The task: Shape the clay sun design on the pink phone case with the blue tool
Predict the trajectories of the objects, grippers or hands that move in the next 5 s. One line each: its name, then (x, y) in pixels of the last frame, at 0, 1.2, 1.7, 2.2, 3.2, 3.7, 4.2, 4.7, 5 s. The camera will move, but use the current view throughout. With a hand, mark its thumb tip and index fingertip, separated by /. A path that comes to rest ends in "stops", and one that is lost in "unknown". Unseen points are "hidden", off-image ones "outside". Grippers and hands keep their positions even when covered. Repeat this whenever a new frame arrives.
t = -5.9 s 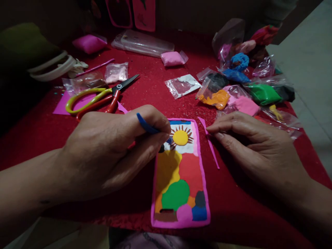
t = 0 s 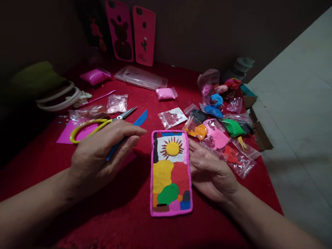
blue plastic sculpting tool: (126, 136) hidden (123, 175) (129, 173) (129, 172) (131, 172) (129, 173) stops
pink phone case with clay sun design: (171, 173) (166, 178) (166, 181) stops
right hand: (188, 161)/(175, 135) (184, 152)/(171, 141) (181, 153)/(167, 143) (180, 156)/(167, 146) stops

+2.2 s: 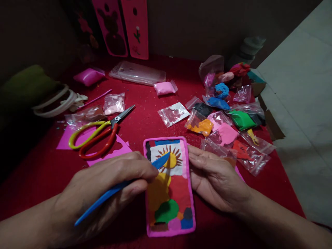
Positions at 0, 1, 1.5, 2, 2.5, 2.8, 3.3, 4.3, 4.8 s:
blue plastic sculpting tool: (123, 185) (125, 182) (125, 182) (125, 183) (121, 184) (123, 185) (125, 185) (127, 188) (131, 189)
left hand: (141, 184)/(152, 179) (141, 186)/(155, 173) (140, 211)/(152, 182) (139, 182)/(154, 177) (139, 185)/(152, 175) (140, 185)/(154, 178) (141, 183)/(154, 180) (142, 186)/(157, 180) (148, 186)/(159, 182)

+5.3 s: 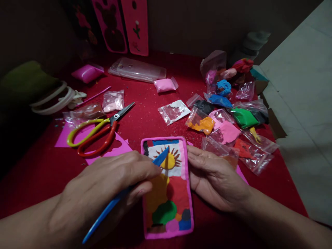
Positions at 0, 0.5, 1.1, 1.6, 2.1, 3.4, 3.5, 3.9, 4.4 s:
blue plastic sculpting tool: (128, 189) (128, 191) (129, 193) (129, 196) stops
left hand: (145, 186)/(159, 179) (143, 186)/(159, 177) (154, 210)/(160, 183) (144, 185)/(161, 178) (141, 187)/(158, 180) (143, 190)/(161, 191) (141, 190)/(159, 188) (153, 212)/(163, 185) (143, 187)/(163, 181)

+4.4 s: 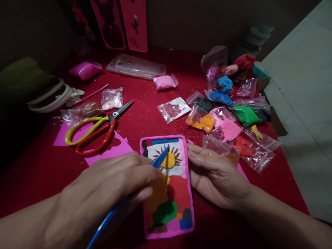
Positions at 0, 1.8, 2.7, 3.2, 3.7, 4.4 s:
blue plastic sculpting tool: (129, 196) hidden (103, 196) (130, 193) (137, 188) (136, 185)
right hand: (182, 153)/(165, 143) (185, 150)/(168, 141) (186, 150)/(176, 146) (186, 151)/(172, 143) stops

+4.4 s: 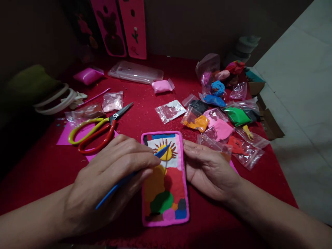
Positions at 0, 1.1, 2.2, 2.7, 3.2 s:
left hand: (145, 168)/(161, 166) (149, 170)/(161, 166) (149, 170)/(162, 165) (157, 194)/(156, 169) (145, 170)/(158, 167)

